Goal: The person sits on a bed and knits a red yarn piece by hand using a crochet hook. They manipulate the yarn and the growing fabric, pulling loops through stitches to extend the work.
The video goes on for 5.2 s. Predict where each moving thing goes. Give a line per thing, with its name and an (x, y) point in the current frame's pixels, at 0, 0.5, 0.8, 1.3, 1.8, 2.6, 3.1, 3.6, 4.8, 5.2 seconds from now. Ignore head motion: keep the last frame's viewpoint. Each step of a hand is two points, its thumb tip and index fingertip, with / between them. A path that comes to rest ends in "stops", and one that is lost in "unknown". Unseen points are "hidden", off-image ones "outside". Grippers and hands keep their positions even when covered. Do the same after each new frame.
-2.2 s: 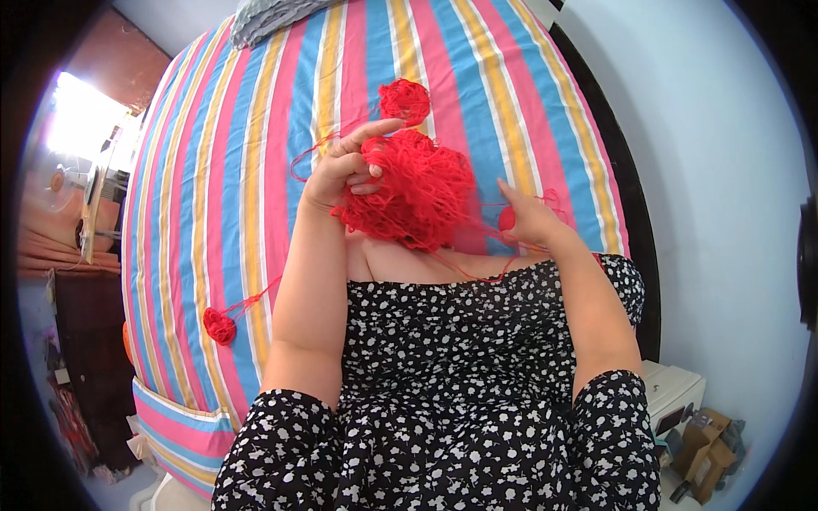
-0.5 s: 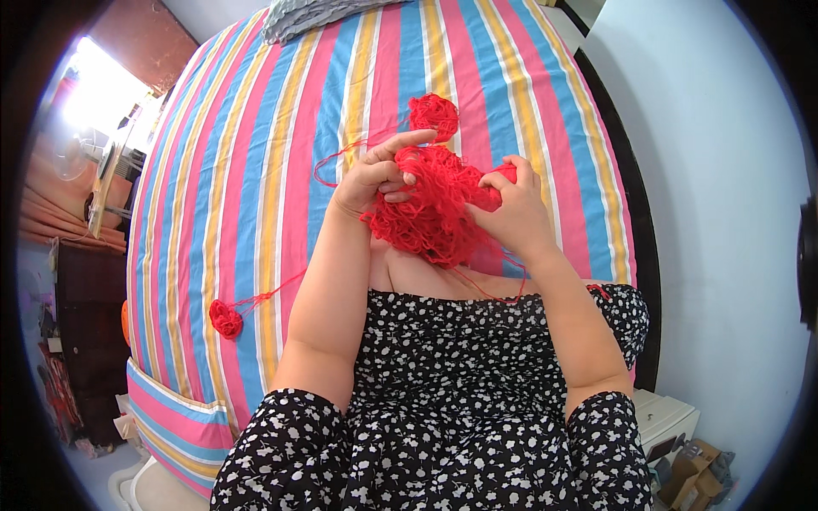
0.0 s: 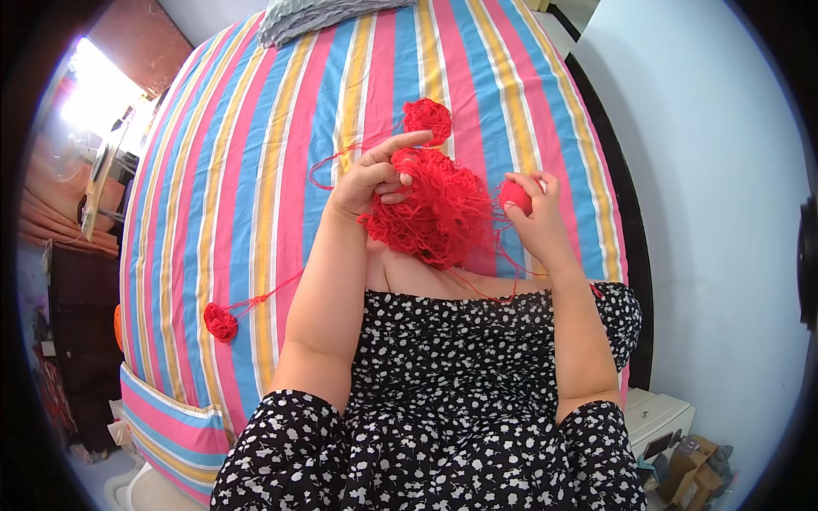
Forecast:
round red yarn ball: (516, 198) (541, 210) (546, 185) (621, 207) (708, 272) (585, 255) (617, 249) (647, 242) (731, 238) (509, 228)
left hand: (396, 181)/(424, 135) (399, 187)/(427, 143) (399, 192)/(433, 151) (389, 182)/(416, 135) (385, 175)/(408, 133) (390, 174)/(410, 135) (392, 172)/(416, 131) (389, 167)/(406, 128) (386, 171)/(407, 129) (373, 186)/(400, 142)
right hand: (511, 204)/(512, 177) (570, 202)/(546, 173) (583, 186)/(559, 161) (649, 209)/(614, 189) (725, 278)/(707, 252) (588, 262)/(584, 259) (546, 274)/(547, 265) (652, 224)/(651, 224) (741, 219)/(735, 216) (492, 197)/(476, 187)

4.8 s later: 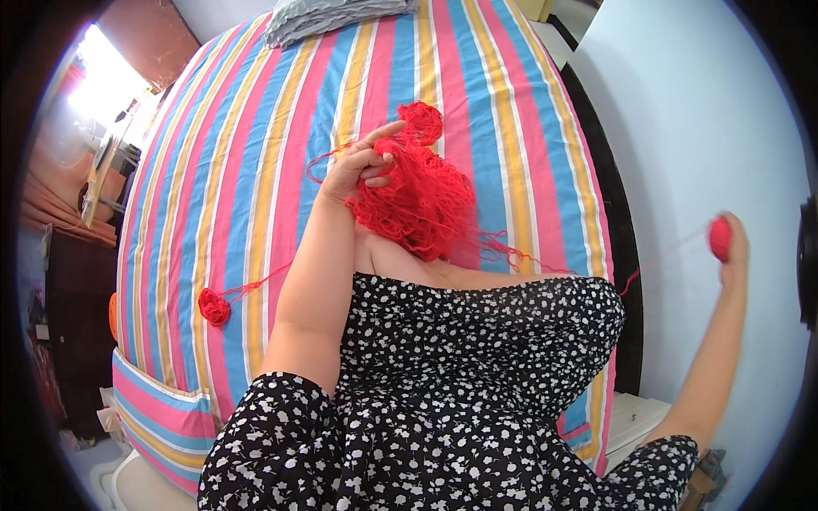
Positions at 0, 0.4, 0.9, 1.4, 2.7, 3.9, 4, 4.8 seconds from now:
round red yarn ball: (720, 238) (493, 219) (515, 209) (530, 180) (498, 165) (519, 233) (509, 226) (532, 206)
left hand: (380, 164)/(401, 127) (367, 177)/(393, 138) (378, 175)/(401, 146) (385, 154)/(403, 127) (423, 174)/(439, 119) (439, 149)/(454, 154) (438, 150)/(456, 157) (428, 149)/(445, 151)
right hand: (729, 218)/(724, 216) (477, 189)/(463, 181) (491, 185)/(484, 192) (520, 145)/(512, 152) (479, 138)/(483, 133) (501, 216)/(495, 202) (492, 213)/(483, 186) (531, 166)/(519, 174)

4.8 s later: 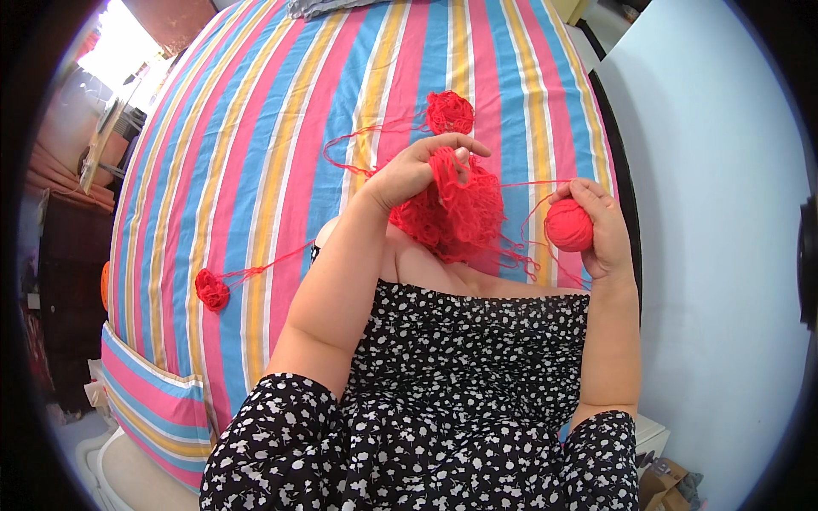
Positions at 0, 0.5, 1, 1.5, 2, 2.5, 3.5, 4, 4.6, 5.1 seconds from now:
round red yarn ball: (570, 225) (571, 193) (575, 227) (511, 209) (489, 219) (529, 211) (554, 237) (626, 245) (550, 270) (586, 259)
large tangled red yarn bundle: (454, 211) (451, 210) (445, 207) (445, 213) (433, 214) (443, 213) (446, 214) (448, 211) stops
left hand: (473, 149)/(486, 153) (445, 151)/(484, 136) (417, 122)/(472, 113) (432, 129)/(480, 129) (439, 132)/(481, 129) (448, 138)/(482, 160) (451, 144)/(482, 168) (447, 133)/(483, 148) (427, 115)/(465, 133) (427, 120)/(467, 134)
right hand: (575, 184)/(561, 190) (582, 155)/(566, 155) (584, 185)/(568, 190) (492, 187)/(500, 163) (475, 177)/(469, 178) (526, 172)/(516, 172) (546, 205)/(526, 195) (635, 216)/(606, 187) (543, 255)/(540, 242) (585, 238)/(588, 219)

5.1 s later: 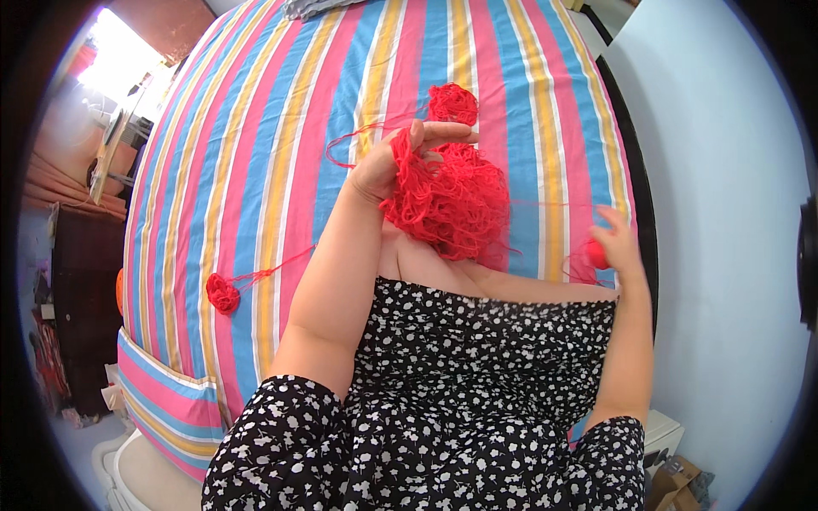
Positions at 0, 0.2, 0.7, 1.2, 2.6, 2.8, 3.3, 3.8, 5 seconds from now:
round red yarn ball: (597, 252) (660, 249) (653, 258) (657, 259) (558, 206) (524, 181) (522, 168) (499, 175) (619, 214)
large tangled red yarn bundle: (447, 202) (447, 203) (452, 202) (455, 214) (462, 217) (457, 219) (456, 216) (452, 215) (462, 203)
left hand: (420, 115)/(465, 127) (418, 116)/(463, 129) (421, 115)/(462, 131) (472, 152)/(485, 192) (463, 200)/(524, 164) (467, 202)/(518, 163) (465, 197)/(514, 158) (464, 194)/(497, 153) (459, 133)/(481, 149)
right hand: (596, 229)/(599, 210) (670, 228)/(672, 218) (670, 243)/(670, 238) (676, 246)/(677, 243) (579, 187)/(560, 182) (544, 161)/(531, 163) (505, 175)/(529, 146) (514, 181)/(521, 151) (628, 202)/(614, 201)

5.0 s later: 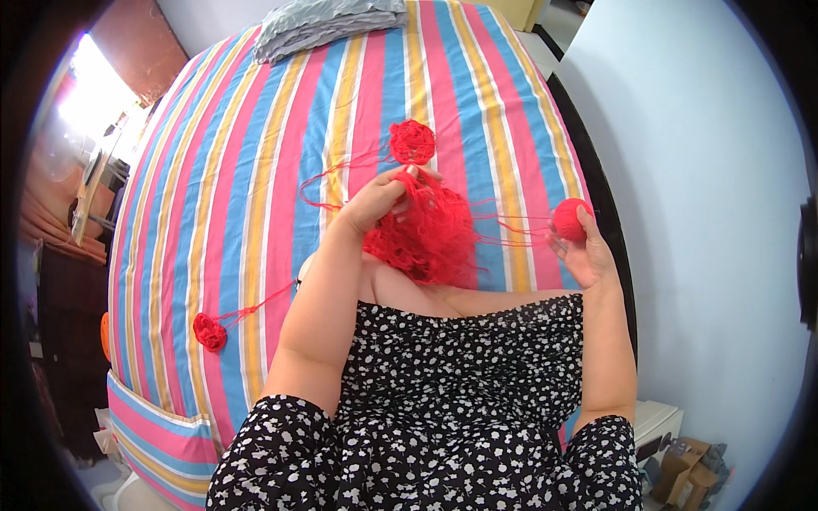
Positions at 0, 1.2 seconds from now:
round red yarn ball: (573, 220) (749, 268)
large tangled red yarn bundle: (424, 230) (143, 200)
left hand: (415, 167)/(437, 179) (77, 177)/(79, 166)
right hand: (579, 207)/(567, 208) (760, 254)/(753, 259)

